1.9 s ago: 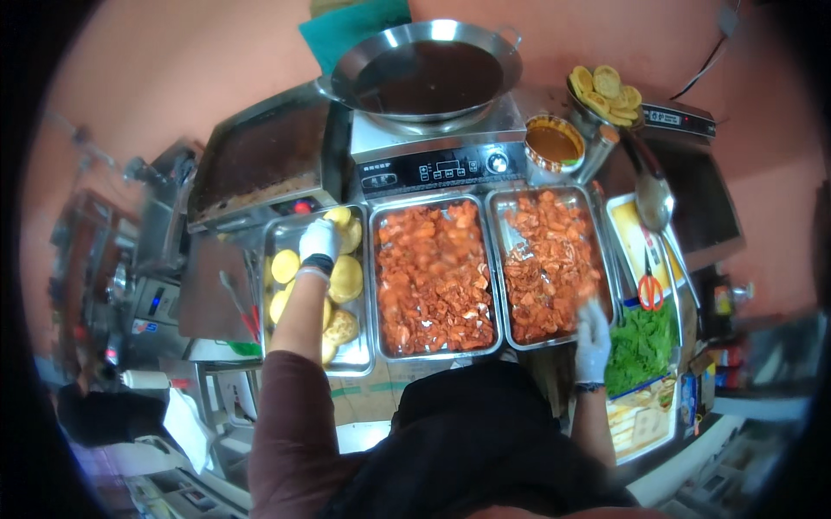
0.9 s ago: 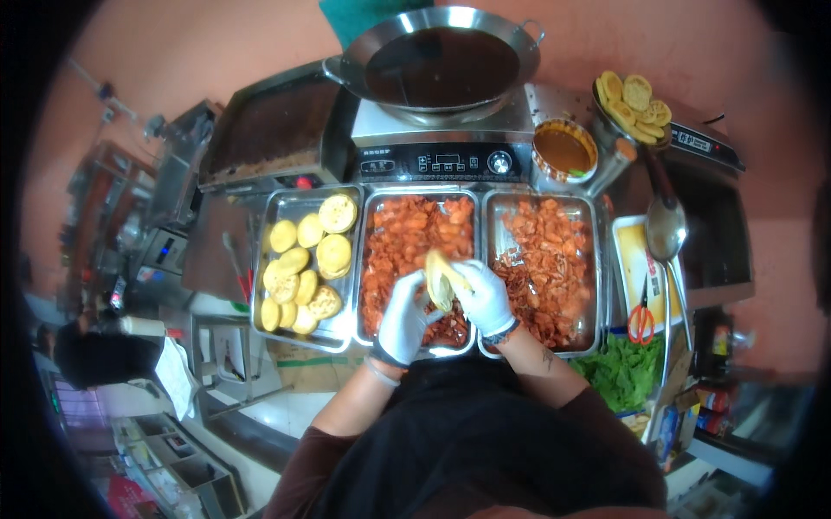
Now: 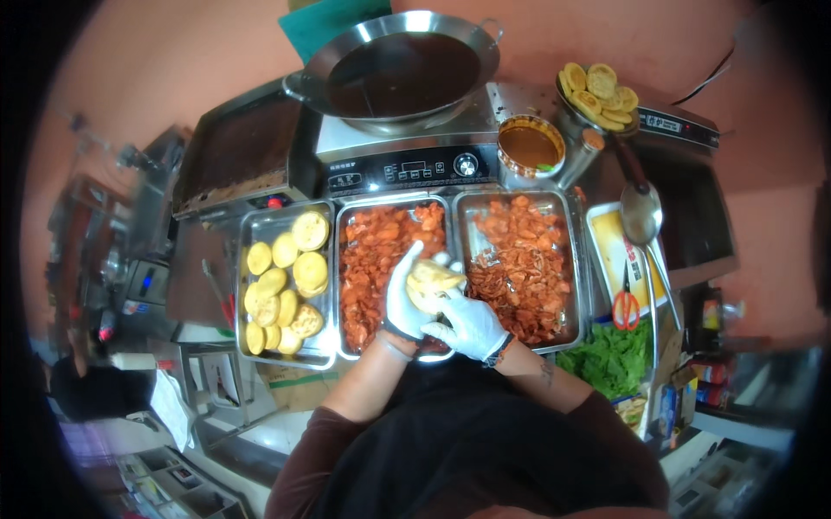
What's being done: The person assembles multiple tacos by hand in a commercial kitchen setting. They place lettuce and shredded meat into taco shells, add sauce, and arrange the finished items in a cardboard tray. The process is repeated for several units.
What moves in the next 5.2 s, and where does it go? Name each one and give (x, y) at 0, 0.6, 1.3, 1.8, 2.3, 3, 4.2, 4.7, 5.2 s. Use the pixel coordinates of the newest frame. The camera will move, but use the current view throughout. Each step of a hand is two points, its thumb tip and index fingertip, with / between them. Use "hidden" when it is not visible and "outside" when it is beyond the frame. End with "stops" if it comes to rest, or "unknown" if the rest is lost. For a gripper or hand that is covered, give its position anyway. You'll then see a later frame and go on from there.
yellow split bun: (432, 282) (466, 236) (491, 197) (488, 218) (462, 224) (430, 286) (518, 287) (505, 289) (497, 296)
green-handled sauce brush: (544, 167) (541, 163) (553, 209) (532, 230) (557, 171) (547, 167) stops
green lettuce leaf: hidden hidden hidden hidden hidden (618, 359) (562, 299) (498, 299) (495, 300)
left hand: (407, 255)/(431, 247) (440, 214)/(471, 209) (470, 179)/(497, 173) (468, 191)/(492, 190) (439, 209)/(462, 199) (416, 264)/(437, 262) (505, 263)/(530, 266) (484, 264)/(519, 269) (479, 272)/(508, 271)
right hand: (428, 326)/(431, 303) (543, 166)/(541, 154) (568, 234)/(568, 217) (550, 249)/(551, 237) (572, 192)/(572, 179) (613, 357)/(614, 355) (559, 317)/(570, 310) (484, 329)/(502, 300) (501, 316)/(508, 290)

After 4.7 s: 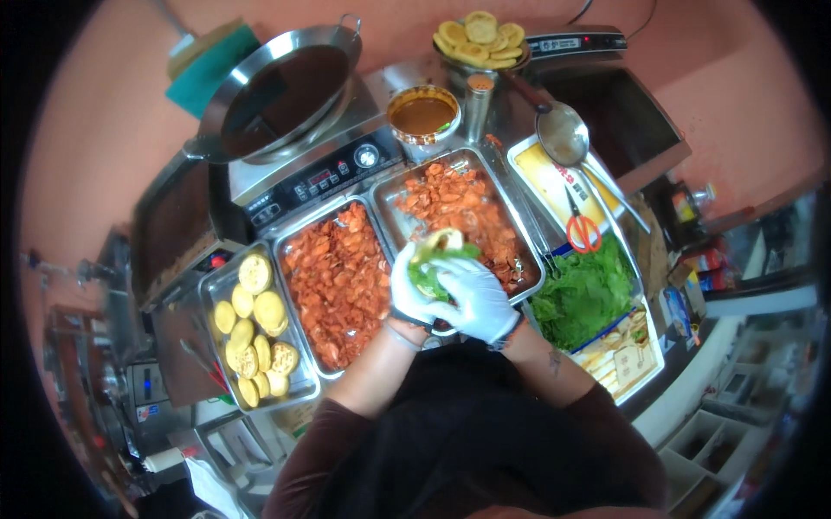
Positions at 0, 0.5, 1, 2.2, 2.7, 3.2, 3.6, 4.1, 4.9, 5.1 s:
yellow split bun: (439, 257) (434, 267) (433, 283) (426, 261) (399, 285) (409, 277) (413, 275) (419, 274) (381, 316) (371, 322)
green lettuce leaf: (435, 269) (432, 271) (430, 279) (415, 277) (399, 286) (409, 282) (405, 286) (402, 292) (367, 330) (357, 337)
first portion of red meat: hidden hidden hidden hidden (492, 245) (494, 240) (424, 279) (412, 274) (382, 315) (372, 321)
left hand: (410, 241)/(445, 232) (407, 250)/(436, 238) (413, 256)/(439, 243) (398, 252)/(436, 243) (373, 268)/(396, 257) (384, 263)/(404, 252) (393, 264)/(418, 247) (394, 262)/(419, 251) (354, 304)/(378, 288) (342, 314)/(364, 296)
right hand: (431, 303)/(440, 268) (442, 284)/(439, 257) (450, 277)/(438, 255) (413, 328)/(412, 281) (483, 265)/(484, 237) (476, 246)/(481, 229) (420, 291)/(415, 265) (424, 306)/(409, 287) (474, 197)/(469, 192) (477, 198)/(477, 194)

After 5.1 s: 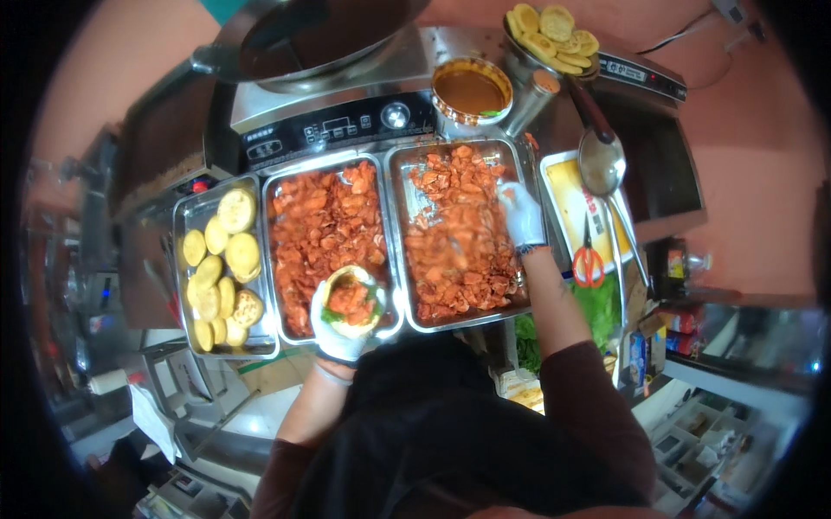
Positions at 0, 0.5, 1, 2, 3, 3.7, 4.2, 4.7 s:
yellow split bun: (351, 301) (339, 301) (338, 302) (336, 300) (336, 298) (342, 293) (358, 290) (362, 281)
green lettuce leaf: (332, 314) (322, 318) (320, 318) (319, 316) (317, 314) (323, 307) (339, 303) (344, 298)
first portion of red meat: (352, 300) (339, 299) (338, 302) (337, 300) (335, 296) (342, 290) (355, 292) (357, 283)
second portion of red meat: hidden hidden hidden (452, 273) (448, 278) (425, 283) (362, 278) (361, 271)
left hand: (322, 284)/(350, 271) (308, 284)/(331, 272) (305, 289)/(332, 273) (307, 285)/(334, 270) (303, 280)/(331, 267) (310, 274)/(338, 262) (330, 269)/(361, 257) (340, 265)/(364, 253)
right hand: (497, 196)/(498, 192) (473, 222)/(481, 199) (470, 219)/(476, 223) (449, 296)/(450, 282) (447, 300)/(444, 295) (426, 302)/(429, 298) (368, 293)/(365, 260) (366, 312)/(354, 300)

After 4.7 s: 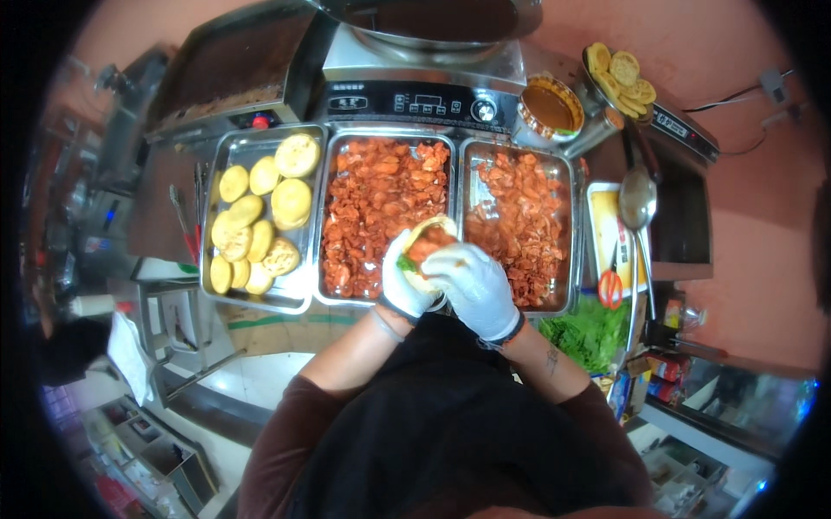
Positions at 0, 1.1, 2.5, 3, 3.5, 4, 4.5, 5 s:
yellow split bun: (427, 250) (409, 241) (468, 268) (464, 266) (477, 317) (521, 408) (550, 440) (554, 457)
green lettuce leaf: (405, 263) (385, 254) (446, 266) hidden hidden hidden hidden hidden
first portion of red meat: (422, 252) (406, 245) (468, 271) (463, 268) (507, 351) (534, 405) (552, 440) (557, 464)
second portion of red meat: (436, 239) (409, 232) (468, 262) hidden hidden hidden hidden hidden
left hand: (407, 231)/(437, 224) (385, 221)/(414, 212) (443, 234)/(477, 236) (440, 236)/(467, 239) (476, 270)/(493, 280) (546, 382)/(551, 399) (573, 416)/(561, 434) (570, 412)/(573, 411)
right hand: (437, 278)/(432, 263) (476, 248)/(474, 240) (465, 247)/(454, 231) (447, 280)/(458, 243) (476, 310)/(483, 292) (514, 410)/(537, 393) (542, 443)/(562, 429) (559, 462)/(560, 452)

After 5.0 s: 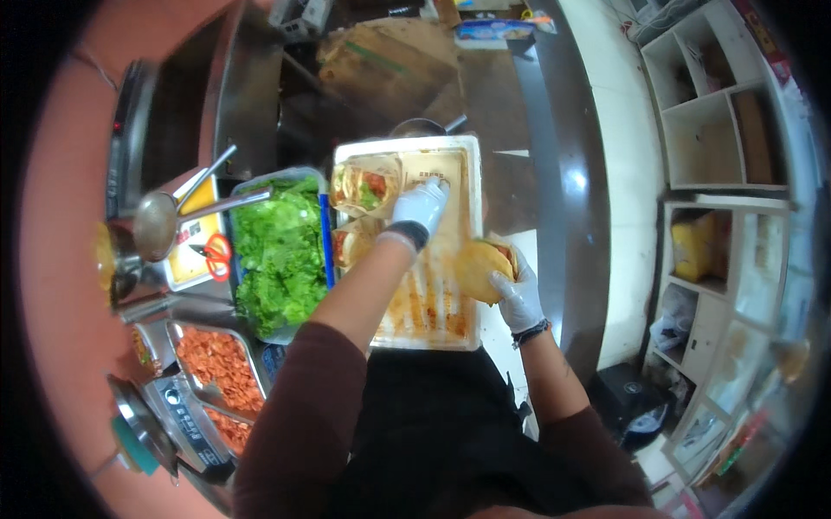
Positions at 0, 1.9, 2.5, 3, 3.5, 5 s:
yellow split bun: (484, 270) (433, 283) (408, 287) (408, 285) (389, 258) (400, 222)
first portion of red meat: (506, 257) (437, 279) (405, 286) (407, 285) (390, 256) hidden
brown paper sleeve: (432, 182) (414, 272) (402, 274) (406, 272) (390, 256) (394, 225)
left hand: (435, 201)/(439, 190) (425, 294)/(419, 295) (420, 295)/(410, 275) (420, 290)/(401, 274) (388, 274)/(374, 258) (337, 391)/(325, 377)
right hand: (489, 272)/(490, 239) (432, 296)/(441, 257) (418, 301)/(425, 270) (425, 287)/(429, 282) (408, 249)/(423, 242) (399, 225)/(413, 222)

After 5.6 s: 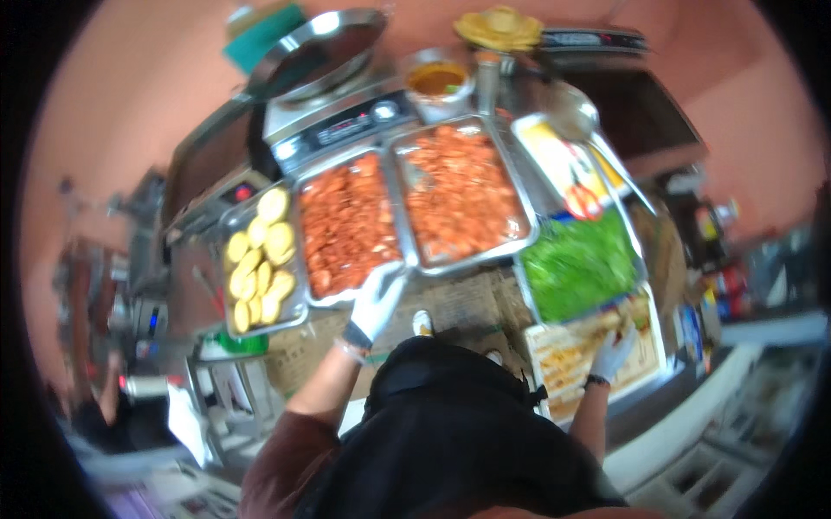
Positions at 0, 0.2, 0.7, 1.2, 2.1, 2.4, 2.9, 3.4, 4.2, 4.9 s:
yellow split bun: (273, 204) (273, 204) (278, 213) (306, 213) (347, 208) (356, 198) (378, 175) (396, 153) (409, 130) (397, 147)
green-handled sauce brush: hidden (445, 94) (445, 94) (445, 94) (445, 94) (445, 94) (445, 94) (443, 93) (425, 109) (415, 105)
left hand: (398, 283)/(397, 265) (310, 233)/(302, 219) (277, 221)/(275, 224) (309, 225)/(316, 227) (315, 197)/(348, 175) (334, 185)/(371, 170) (359, 169)/(380, 161) (374, 146)/(401, 139) (388, 123)/(410, 114) (380, 142)/(394, 128)
right hand: (612, 329)/(629, 319) (579, 295)/(599, 279) (488, 237)/(493, 212) (315, 229)/(311, 200) (360, 218)/(348, 199) (364, 200)/(352, 190) (401, 164)/(392, 145) (447, 97)/(442, 92) (446, 127)/(439, 116) (438, 119)/(430, 107)

